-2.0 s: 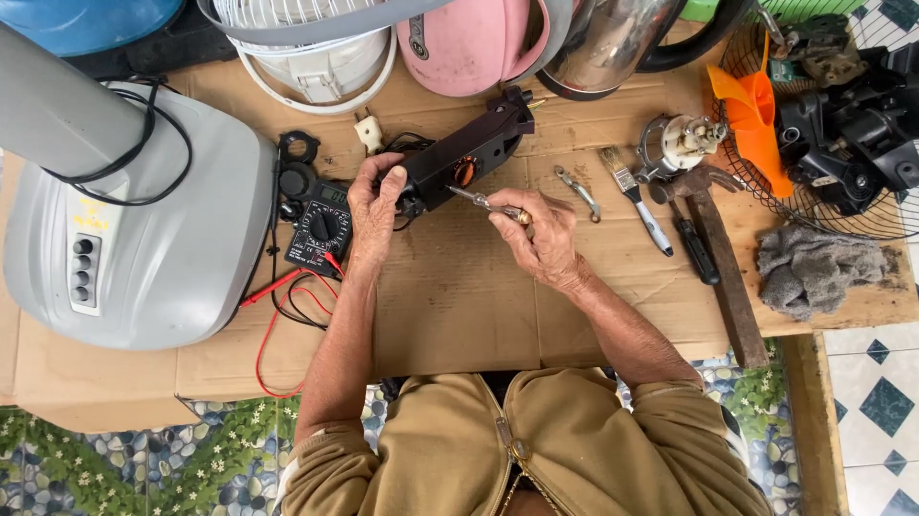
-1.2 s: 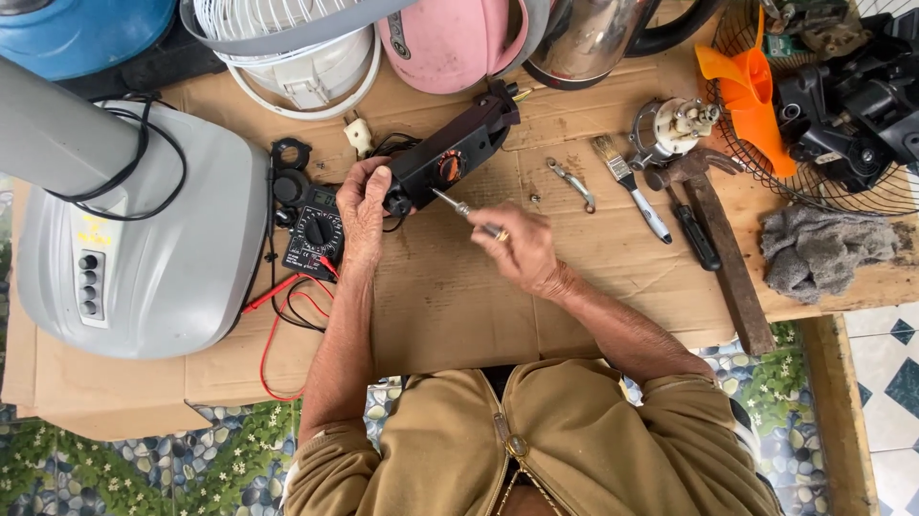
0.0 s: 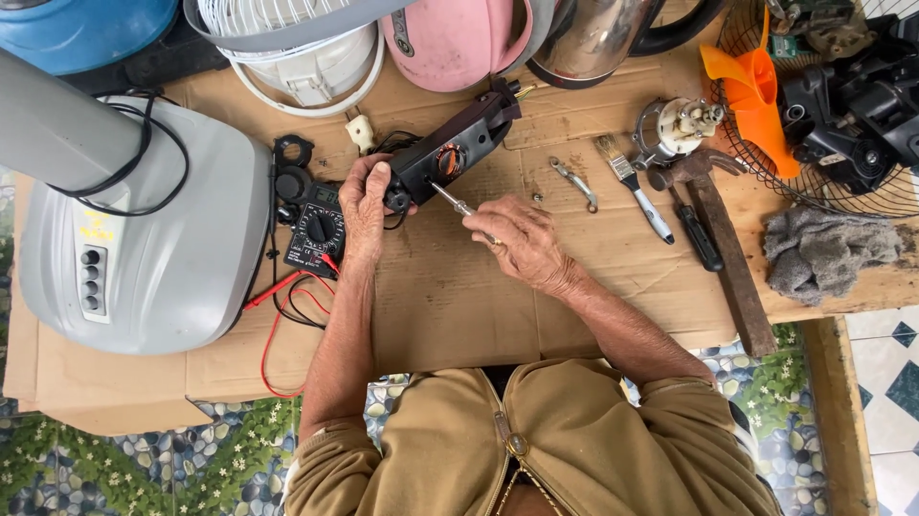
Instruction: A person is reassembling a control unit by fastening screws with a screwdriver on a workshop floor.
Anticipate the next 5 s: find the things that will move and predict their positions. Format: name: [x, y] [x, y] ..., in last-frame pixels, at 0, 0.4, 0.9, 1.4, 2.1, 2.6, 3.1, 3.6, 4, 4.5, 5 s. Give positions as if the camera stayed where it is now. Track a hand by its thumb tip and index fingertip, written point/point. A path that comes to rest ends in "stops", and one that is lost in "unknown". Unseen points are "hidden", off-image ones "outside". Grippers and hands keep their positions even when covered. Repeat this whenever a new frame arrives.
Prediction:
black control unit with orange wires: [451, 149] [455, 151] [460, 151] [462, 154] [450, 141] [457, 146] [471, 155] [474, 157] [475, 159] stops
clear-handled screwdriver: [467, 212] [472, 214] [476, 217] [482, 215] [489, 194] [487, 200] [495, 199] [484, 208] stops
left hand: [381, 164]/[391, 158] [386, 171]/[393, 157] [435, 191]/[420, 160] [447, 214]/[420, 162] [432, 197]/[403, 155] [447, 209]/[415, 157] [455, 214]/[431, 165] [459, 220]/[435, 166] stops
right hand: [472, 230]/[465, 221] [477, 232]/[473, 218] [480, 230]/[478, 217] [485, 227]/[484, 212] [499, 209]/[498, 195] [500, 211]/[499, 198] [503, 203]/[503, 192] [489, 213]/[489, 202] stops

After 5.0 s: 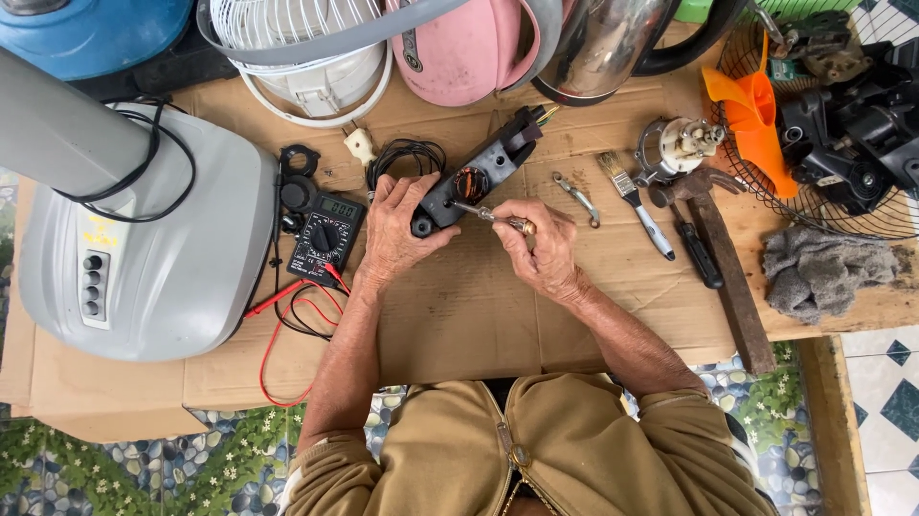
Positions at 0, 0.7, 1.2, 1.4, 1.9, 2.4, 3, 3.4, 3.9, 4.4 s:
black control unit with orange wires: [475, 172] [458, 156] [460, 157] [459, 156] [458, 156] [455, 157] stops
clear-handled screwdriver: [492, 215] [480, 224] [479, 225] [482, 229] [485, 226] [493, 213] [507, 184] [495, 196] [501, 185] [486, 208]
left hand: [460, 228]/[442, 174] [431, 203]/[414, 165] [430, 202]/[413, 164] [428, 199]/[411, 160] [425, 197]/[412, 162] [422, 191]/[409, 161] [424, 191]/[412, 165] [423, 190]/[412, 166] stops
right hand: [498, 219]/[497, 209] [485, 232]/[484, 217] [482, 236]/[481, 225] [486, 239]/[485, 229] [495, 236]/[491, 227] [509, 212]/[505, 205] [536, 176]/[531, 173] [513, 186]/[509, 182] [531, 178]/[524, 174] [498, 210]/[499, 200]

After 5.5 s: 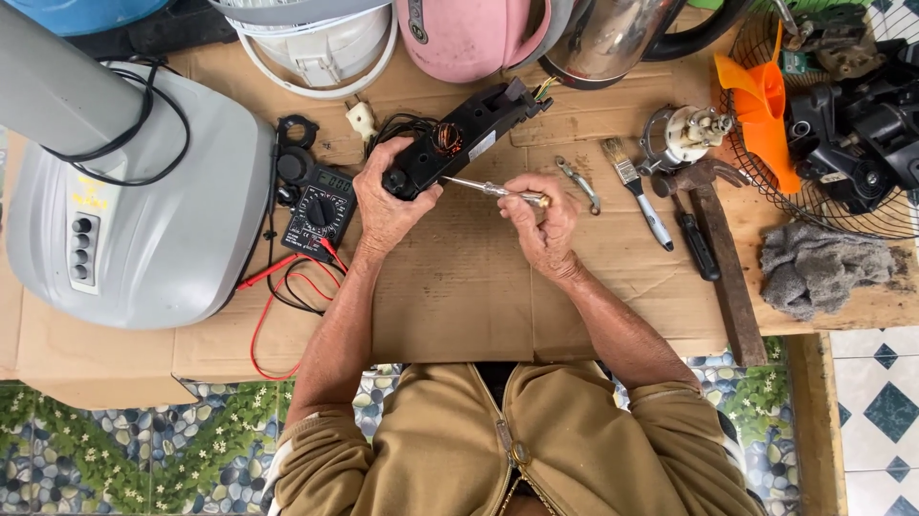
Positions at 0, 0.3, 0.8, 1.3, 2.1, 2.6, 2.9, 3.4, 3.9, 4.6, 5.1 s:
black control unit with orange wires: [458, 136] [455, 137] [454, 138] [455, 139] [466, 155] [471, 157] stops
clear-handled screwdriver: [495, 191] [493, 193] [489, 199] [497, 196] [527, 187] [523, 183] [525, 192] [518, 195] [511, 197] [487, 213] [483, 212]
left hand: [442, 186]/[412, 140] [440, 184]/[410, 140] [437, 183]/[408, 141] [437, 185]/[408, 141] [445, 197]/[425, 151] [443, 193]/[436, 156] [440, 196]/[439, 160] [436, 196]/[438, 157] [452, 200]/[424, 152] stops
right hand: [505, 191]/[508, 183] [498, 198]/[500, 190] [494, 206]/[494, 200] [503, 203]/[501, 197] [536, 193]/[539, 188] [533, 189]/[533, 182] [535, 199]/[537, 192] [525, 205]/[525, 196] [520, 208]/[518, 201] [485, 222]/[484, 215] [490, 218]/[493, 208]

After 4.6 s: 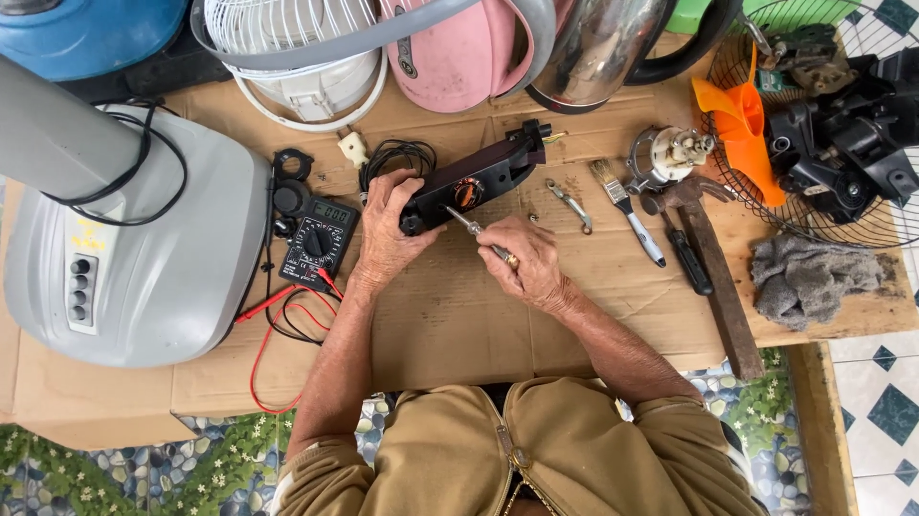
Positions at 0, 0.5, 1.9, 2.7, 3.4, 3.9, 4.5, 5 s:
right hand: [480, 244]/[478, 237] [485, 239]/[487, 230] [486, 226]/[495, 204] [476, 245]/[478, 231] [479, 251]/[493, 234] [476, 256]/[480, 240] [488, 238]/[495, 226] [498, 231]/[507, 226]

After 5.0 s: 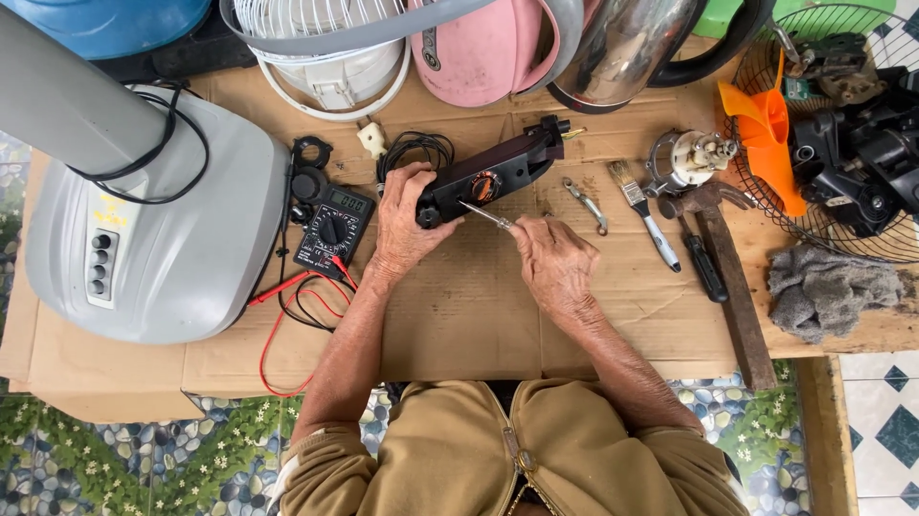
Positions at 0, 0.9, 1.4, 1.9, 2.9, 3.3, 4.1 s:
clear-handled screwdriver: [508, 225] [497, 224] [486, 224] [488, 216] [497, 218] [502, 226] [505, 233]
left hand: [462, 213]/[436, 176] [455, 218]/[446, 178] [457, 217]/[451, 174] stops
right hand: [514, 228]/[522, 223] [505, 229]/[512, 218] [499, 231]/[497, 224] [499, 221]/[500, 219] [506, 215]/[522, 221] [507, 231]/[523, 228] [506, 250]/[521, 227]

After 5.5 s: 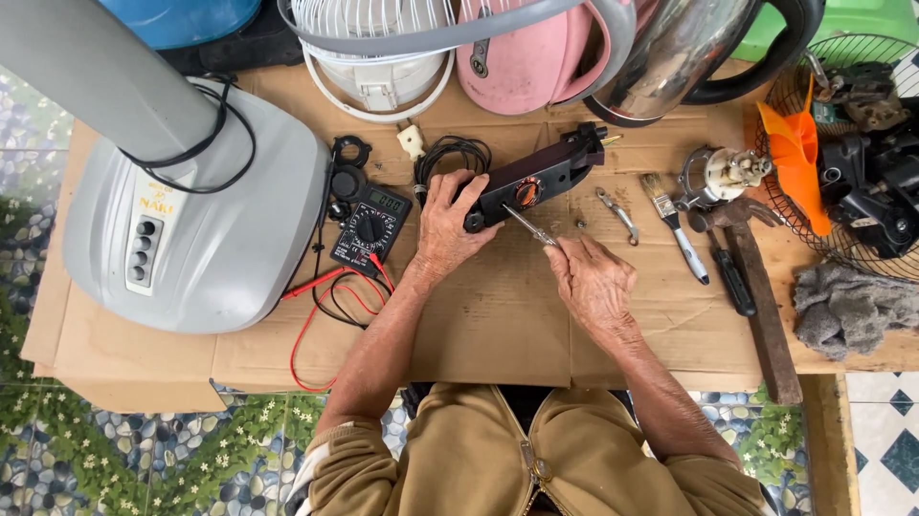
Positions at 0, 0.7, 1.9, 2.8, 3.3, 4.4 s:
right hand: [549, 248]/[559, 241] [546, 249]/[567, 224] [554, 248]/[558, 235] [531, 234]/[546, 219] [542, 219]/[549, 211] [555, 227]/[575, 220]

